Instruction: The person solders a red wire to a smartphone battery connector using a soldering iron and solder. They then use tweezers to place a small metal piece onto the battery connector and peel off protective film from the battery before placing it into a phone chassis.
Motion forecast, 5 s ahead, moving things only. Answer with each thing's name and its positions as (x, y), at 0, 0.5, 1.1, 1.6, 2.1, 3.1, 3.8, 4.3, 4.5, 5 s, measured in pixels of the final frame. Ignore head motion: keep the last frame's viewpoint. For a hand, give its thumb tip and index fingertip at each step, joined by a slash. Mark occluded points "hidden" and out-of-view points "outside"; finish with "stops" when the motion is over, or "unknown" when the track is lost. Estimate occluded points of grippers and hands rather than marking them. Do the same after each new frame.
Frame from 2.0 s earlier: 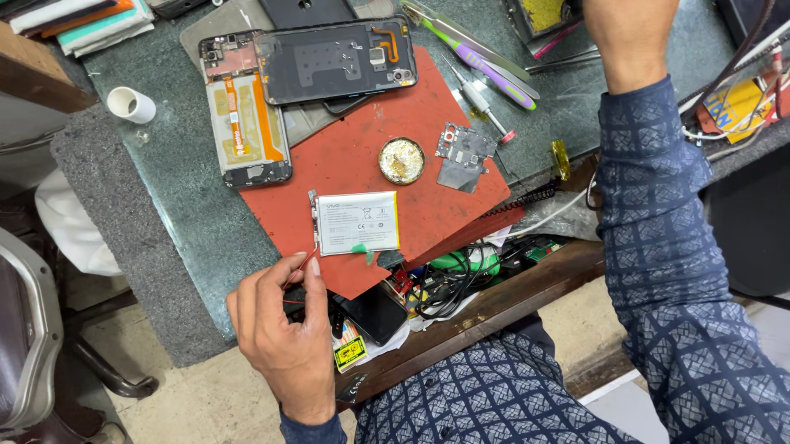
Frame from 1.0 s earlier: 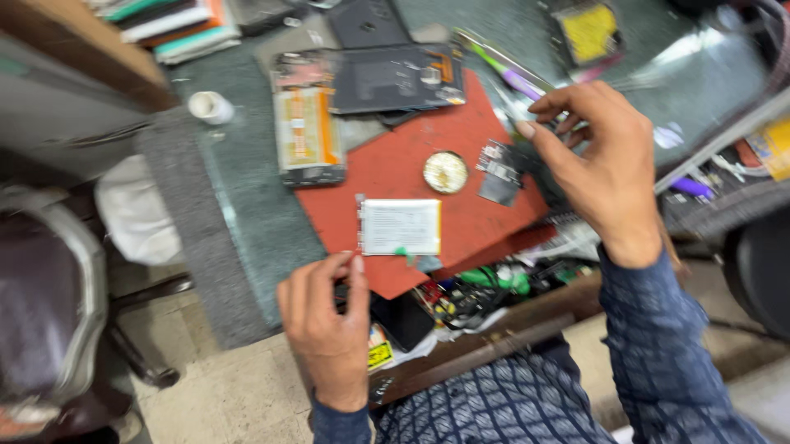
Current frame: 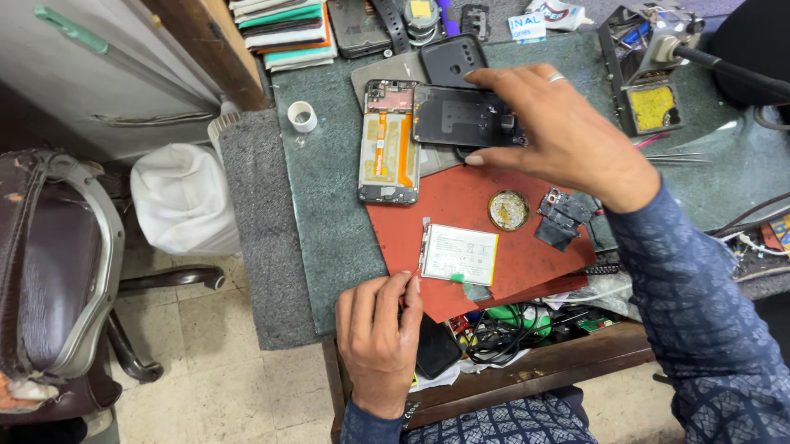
thin red wire: hidden hidden hidden hidden (389, 301) (389, 301) (389, 301) (389, 301) (389, 301) (403, 290)
black phone back cover: (469, 117) (492, 90) (497, 98) (488, 134) stops
open phone chassis with orange flex cables: (390, 142) (390, 142) (390, 142) (390, 147) (373, 131) (383, 150) stops
flat steel tweezers: (594, 141) (594, 141) (594, 141) (594, 141) (594, 141) (597, 155) (505, 328) (489, 346) (487, 342) (464, 315)
left hand: (412, 283)/(403, 275) (411, 286)/(402, 276) (421, 293)/(377, 258) (421, 196)/(368, 136) (396, 178)/(324, 118) (383, 269)/(363, 231) (460, 325)/(457, 308) (469, 349)/(470, 340) (438, 334)/(441, 327) (411, 297)/(398, 276)
right hand: (470, 161)/(469, 74) (493, 132)/(512, 58) (497, 142)/(532, 58) (474, 221)/(513, 150) (656, 240)/(665, 229) (634, 183)/(653, 186) (543, 337)/(534, 330) (500, 363)/(495, 345) (503, 354)/(495, 340) (464, 319)/(457, 289)

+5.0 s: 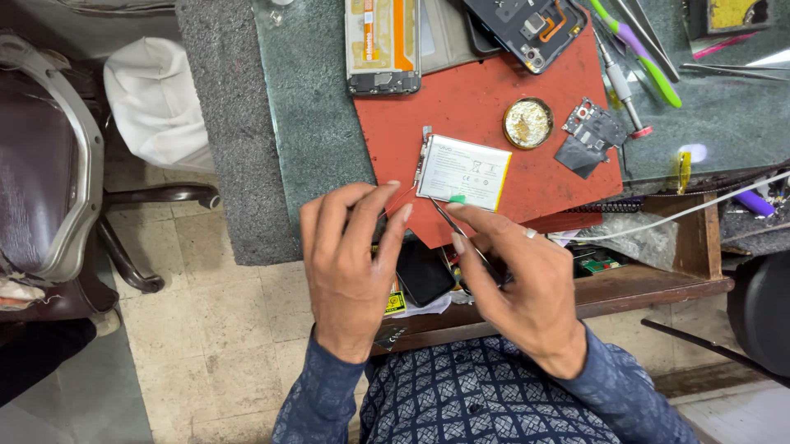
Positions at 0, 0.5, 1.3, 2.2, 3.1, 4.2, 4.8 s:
flat steel tweezers: (464, 238) (445, 230) (430, 225) (426, 227) (421, 221) (418, 227) (415, 230)
left hand: (405, 213)/(391, 187) (398, 204)/(389, 193) (395, 204)/(386, 193) (391, 198)/(380, 188) stops
right hand: (463, 242)/(459, 208) (438, 226)/(429, 194) (426, 224)/(417, 193) (421, 234)/(414, 197) (418, 231)/(413, 195) (410, 233)/(404, 198) (404, 241)/(400, 195)

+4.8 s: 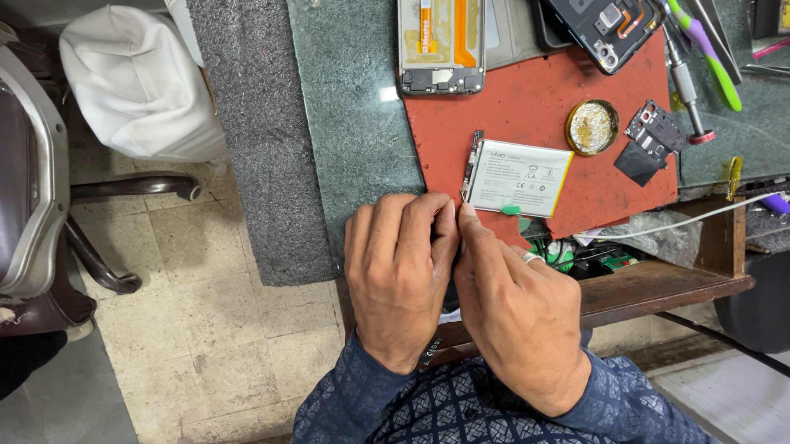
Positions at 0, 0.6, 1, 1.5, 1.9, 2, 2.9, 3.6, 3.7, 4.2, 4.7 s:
white phone battery: (520, 179) (520, 179) (520, 179) (520, 179) (520, 179) (520, 179) (483, 211) (530, 227) (537, 230) (538, 224) (539, 222)
flat steel tweezers: (463, 241) (708, 145) (760, 74) (784, 80) stops
small scalpel blade: hidden hidden hidden hidden hidden hidden (517, 257) (572, 300) (595, 237) (585, 195) (574, 187)
left hand: (451, 210)/(439, 200) (448, 218)/(440, 206) (447, 229)/(445, 218) (448, 223)/(446, 212) (456, 219)/(448, 208) (459, 219)/(450, 207) (446, 162)/(438, 162) (560, 177)/(566, 159) (579, 186)/(579, 173) (571, 177)/(559, 171) (565, 173)/(554, 170)
right hand: (463, 257)/(462, 208) (710, 172)/(751, 133) outside (705, 40)/(719, 33) (694, 45)/(716, 35) (742, 38)/(756, 9) (548, 267)/(541, 255) (581, 300)/(568, 287) (617, 243)/(614, 231) (615, 200)/(607, 184) (613, 200)/(596, 184)

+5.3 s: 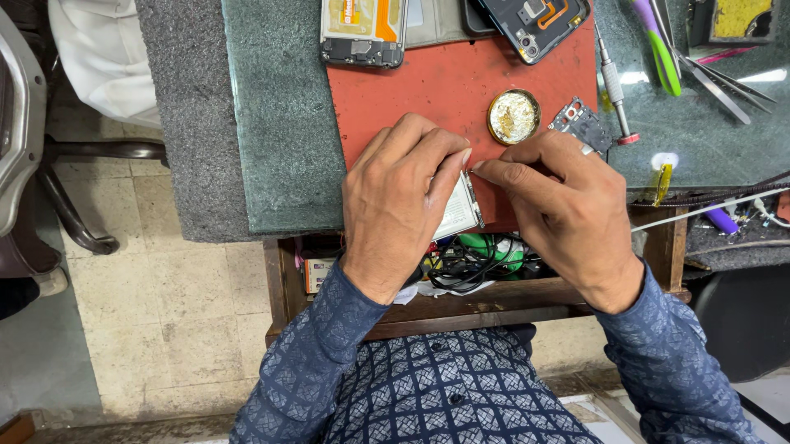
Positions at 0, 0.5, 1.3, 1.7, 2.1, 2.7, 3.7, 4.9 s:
white phone battery: (451, 206) (451, 207) (454, 206) (448, 205) (450, 205) (445, 207) (267, 221) (269, 216)
small scalpel blade: (473, 169) (471, 170) (471, 168) (466, 169) (467, 170) (468, 171) (310, 176) (303, 173)
left hand: (466, 155)/(456, 152) (464, 156)/(457, 150) (460, 177)/(454, 171) (447, 170)/(439, 167) (452, 164)/(449, 161) (477, 231)/(429, 137) (291, 256)/(254, 185) (290, 260)/(252, 188)
right hand: (509, 182)/(484, 164) (511, 184)/(485, 169) (506, 191)/(485, 177) (500, 189)/(484, 176) (496, 194)/(489, 181) (495, 193)/(487, 174) (336, 174)/(305, 169) (339, 177)/(305, 177)

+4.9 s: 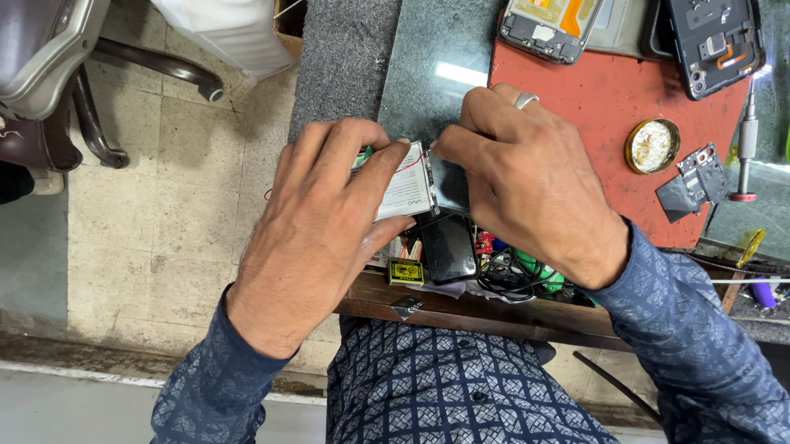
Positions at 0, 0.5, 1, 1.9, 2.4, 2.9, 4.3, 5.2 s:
white phone battery: (395, 183) (396, 183) (397, 191) (400, 191) (409, 192) (417, 195) (533, 277) (570, 282)
thin red wire: (409, 162) (408, 163) (390, 192) (415, 177) (419, 191) (589, 164) (510, 122) (510, 122)
small scalpel blade: (431, 148) (418, 147) (434, 123) (468, 75) (471, 91) stops
strip of yellow tape: (749, 247) (749, 247) (749, 247) (749, 247) (749, 247) (749, 247) (749, 247) (737, 283)
left hand: (407, 233)/(400, 150) (403, 228)/(399, 153) (405, 230)/(399, 154) (415, 230)/(407, 150) (419, 223)/(423, 153) (427, 219)/(422, 159) (542, 264)/(534, 244) (586, 268)/(589, 254)
right hand: (479, 163)/(448, 154) (468, 170)/(435, 145) (445, 168)/(431, 153) (495, 131)/(480, 104) (464, 197)/(475, 186) (691, 137)/(704, 152) (789, 283)/(789, 277) (753, 297)/outside

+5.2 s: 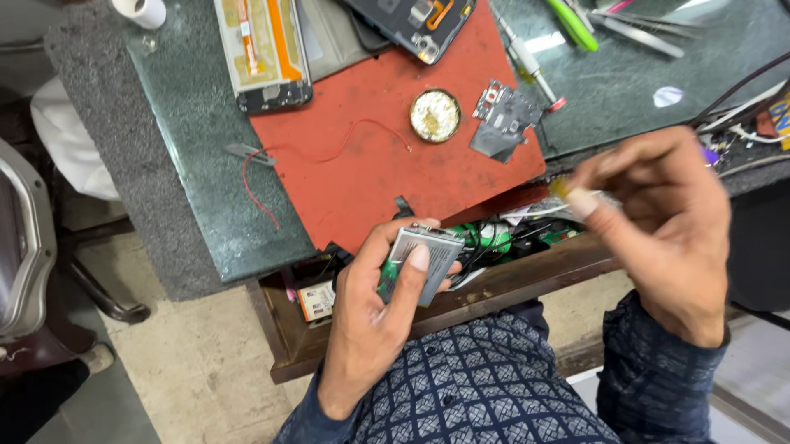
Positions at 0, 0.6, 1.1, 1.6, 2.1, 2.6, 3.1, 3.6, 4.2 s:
white phone battery: (420, 265) (413, 283) (406, 286) (406, 286) (403, 288) (404, 291) (408, 289) (409, 284) (413, 281)
strip of yellow tape: (562, 190) (425, 243) (421, 246) (419, 252) (424, 257) (425, 259) (427, 256) (425, 248) (436, 273)
left hand: (419, 249)/(433, 229) (418, 268)/(419, 243) (410, 266)/(413, 249) (411, 264)/(411, 257) (407, 268)/(405, 265) (410, 271)/(406, 269) (408, 266)/(409, 267) (402, 271)/(403, 254) (416, 282)/(418, 267)
right hand: (580, 196)/(616, 168) (452, 258)/(472, 219) (443, 259)/(468, 228) (440, 263)/(465, 234) (447, 253)/(466, 221) (438, 278)/(445, 220) (449, 271)/(459, 211) (456, 274)/(463, 221) (471, 249)/(461, 237)

